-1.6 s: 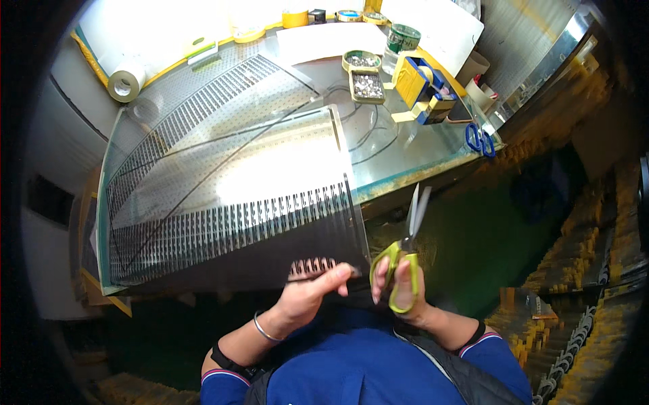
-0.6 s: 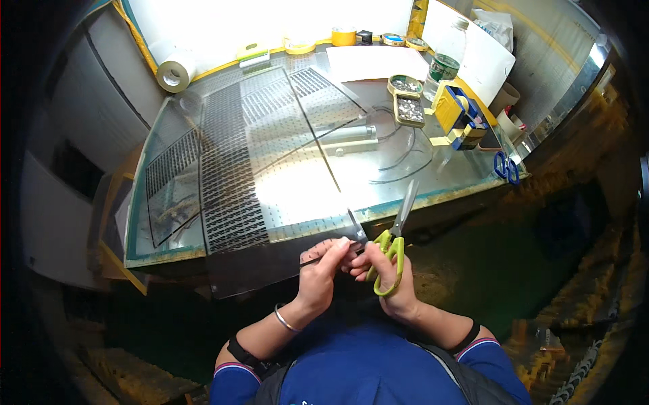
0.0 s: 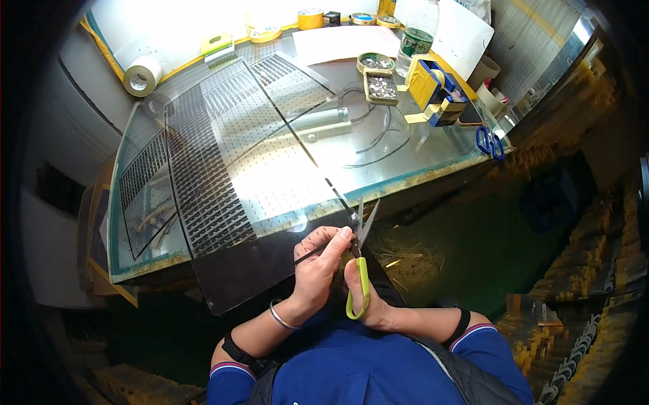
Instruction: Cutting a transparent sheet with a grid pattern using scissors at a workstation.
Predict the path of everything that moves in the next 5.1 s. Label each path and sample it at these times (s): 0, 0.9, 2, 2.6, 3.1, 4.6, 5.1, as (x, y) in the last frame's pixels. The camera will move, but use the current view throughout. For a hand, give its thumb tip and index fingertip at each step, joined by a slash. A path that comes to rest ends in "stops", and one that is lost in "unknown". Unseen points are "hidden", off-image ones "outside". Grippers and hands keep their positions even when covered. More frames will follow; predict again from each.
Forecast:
green-handled scissors: (358, 255) (389, 262) (399, 214) (383, 258) (372, 256) (372, 270) (377, 274)
transparent grid-patterned sheet: (241, 172) (243, 154) (229, 171) (253, 177) (252, 180) stops
left hand: (345, 233)/(348, 241) (285, 255)/(291, 266) (107, 251)/(101, 238) (359, 218)/(369, 223) (361, 218)/(366, 226) (355, 238)/(356, 243) (355, 245)/(357, 249)
right hand: (348, 264)/(330, 273) (379, 270)/(366, 282) (362, 231)/(369, 229) (376, 261)/(354, 268) (356, 261)/(342, 268) (362, 282)/(360, 292) (362, 288)/(372, 299)

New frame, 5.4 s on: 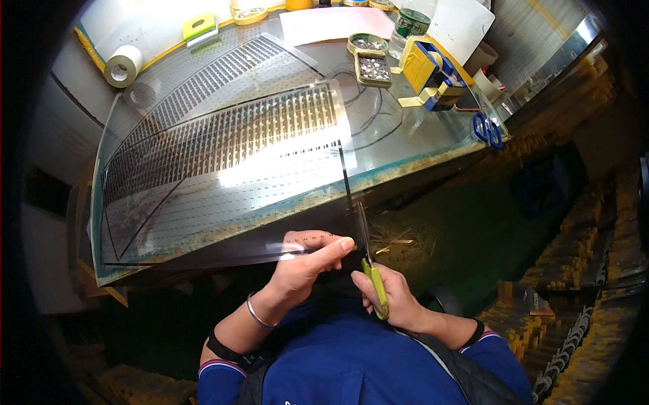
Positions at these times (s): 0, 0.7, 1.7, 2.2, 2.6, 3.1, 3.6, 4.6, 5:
green-handled scissors: (370, 263) (375, 257) (378, 253) (382, 255) (384, 249) (388, 243) (392, 238) (401, 221) (406, 212)
transparent grid-patterned sheet: (233, 174) (238, 183) (240, 185) (243, 183) (247, 187) (250, 194) (252, 198) (258, 210) (258, 210)
left hand: (349, 243)/(350, 249) (358, 259)/(361, 267) (360, 259)/(364, 267) (364, 262)/(369, 268) (368, 269)/(372, 274) (374, 278)/(374, 285) (377, 286)/(377, 293) (382, 301)/(382, 306) (385, 307)/(384, 311)
right hand: (355, 276)/(365, 290) (363, 267)/(363, 278) (368, 266)/(364, 274) (370, 267)/(366, 273) (373, 261)/(368, 267) (373, 253)/(373, 265) (376, 247)/(377, 261) (384, 231)/(384, 245) (392, 222)/(385, 234)

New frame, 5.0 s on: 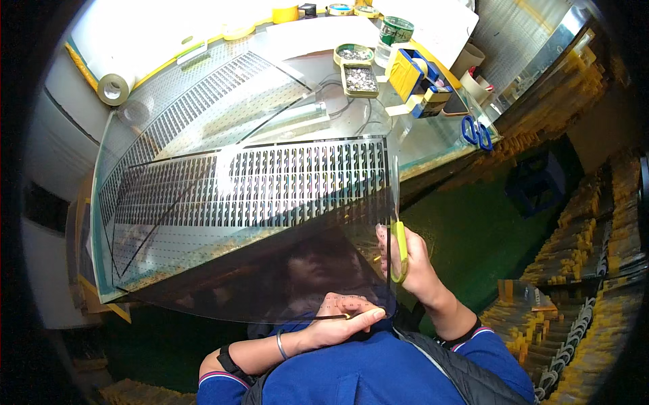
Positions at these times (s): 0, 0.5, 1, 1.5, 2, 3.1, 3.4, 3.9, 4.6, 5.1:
green-handled scissors: (398, 221) (404, 212) (404, 198) (343, 265) (353, 262) (383, 246) (382, 242) (371, 245) (351, 276) (352, 270)
transparent grid-patterned sheet: (253, 225) (254, 228) (255, 231) (204, 175) (220, 184) (205, 180) (195, 179) (106, 178) (218, 168) (231, 172)
right hand: (384, 231)/(379, 243) (391, 229)/(383, 229) (391, 210)/(392, 226) (329, 275)/(333, 287) (342, 271)/(322, 282) (391, 250)/(362, 263) (385, 247)/(361, 262) (359, 256)/(350, 266) (340, 290)/(333, 291) (343, 279)/(324, 281)

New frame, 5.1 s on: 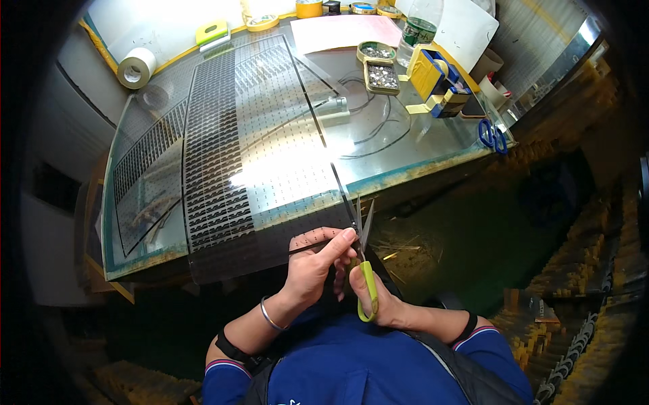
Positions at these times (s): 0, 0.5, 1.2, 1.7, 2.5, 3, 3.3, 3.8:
green-handled scissors: (364, 261) (364, 261) (411, 219) (413, 221) (391, 223) (380, 266) stops
transparent grid-patterned sheet: (251, 157) (247, 157) (183, 105) (182, 90) (218, 85) stops
transparent grid-patterned sheet: (208, 122) (208, 122) (208, 122) (208, 122) (220, 178) (233, 176) stops
left hand: (347, 232)/(352, 240) (346, 235)/(350, 241) (114, 202)/(122, 194) (100, 153)/(103, 150) (225, 280)/(205, 247) (345, 219)/(354, 225) stops
right hand: (356, 269)/(336, 272) (357, 271)/(344, 282) (400, 225)/(382, 233) (402, 226)/(387, 233) (369, 233)/(362, 238) (369, 278)/(363, 282) (367, 275)/(367, 288) (365, 274)/(368, 289)

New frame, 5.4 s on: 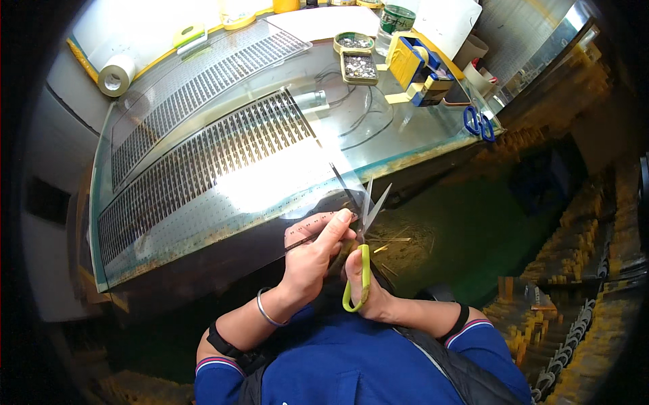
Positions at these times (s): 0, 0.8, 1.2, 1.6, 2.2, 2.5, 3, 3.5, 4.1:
green-handled scissors: (362, 245) (362, 254) (356, 263) (356, 263) (357, 264) (359, 258) (366, 255) (373, 249) (379, 242)
transparent grid-patterned sheet: (225, 184) (221, 184) (216, 185) (217, 187) (217, 188) (223, 195) (230, 198) (235, 206) (240, 216)
left hand: (345, 217)/(352, 226) (343, 227)/(347, 235) (327, 236)/(333, 239) (331, 240)/(337, 246) (334, 246)/(340, 253) (343, 256)/(348, 264) (352, 269)/(357, 276) (364, 279)/(367, 290) (373, 293)/(374, 303)
right hand: (350, 256)/(329, 257) (350, 264)/(335, 273) (342, 278)/(350, 291) (340, 275)/(350, 291) (343, 278)/(354, 292) (347, 271)/(352, 282) (355, 272)/(357, 277) (359, 260)/(360, 270) (362, 253)/(365, 266)

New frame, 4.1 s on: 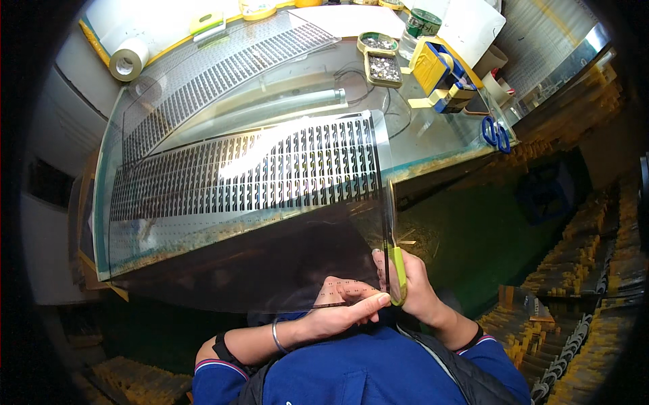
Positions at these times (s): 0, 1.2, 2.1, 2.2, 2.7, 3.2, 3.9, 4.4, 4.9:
green-handled scissors: (394, 246) (404, 221) (412, 200) (406, 201) (411, 210) (361, 252) (370, 245) (370, 255) (390, 248)
transparent grid-patterned sheet: (250, 211) (256, 225) (257, 231) (254, 232) (224, 119) (230, 137) (241, 167) (238, 162) (233, 152)
left hand: (386, 297)/(386, 306) (389, 316)/(387, 324) (391, 322)/(387, 330) (388, 318)/(387, 324) (291, 280)/(299, 290) (294, 234)/(309, 227) (343, 221)/(351, 246) (333, 232)/(341, 247) (295, 239)/(300, 241)
right hand: (377, 256)/(378, 268) (387, 230)/(383, 245) (398, 212)/(397, 229) (392, 212)/(398, 228) (395, 216)/(394, 236) (348, 263)/(349, 281) (359, 252)/(335, 257) (369, 271)/(344, 283) (370, 266)/(370, 260)

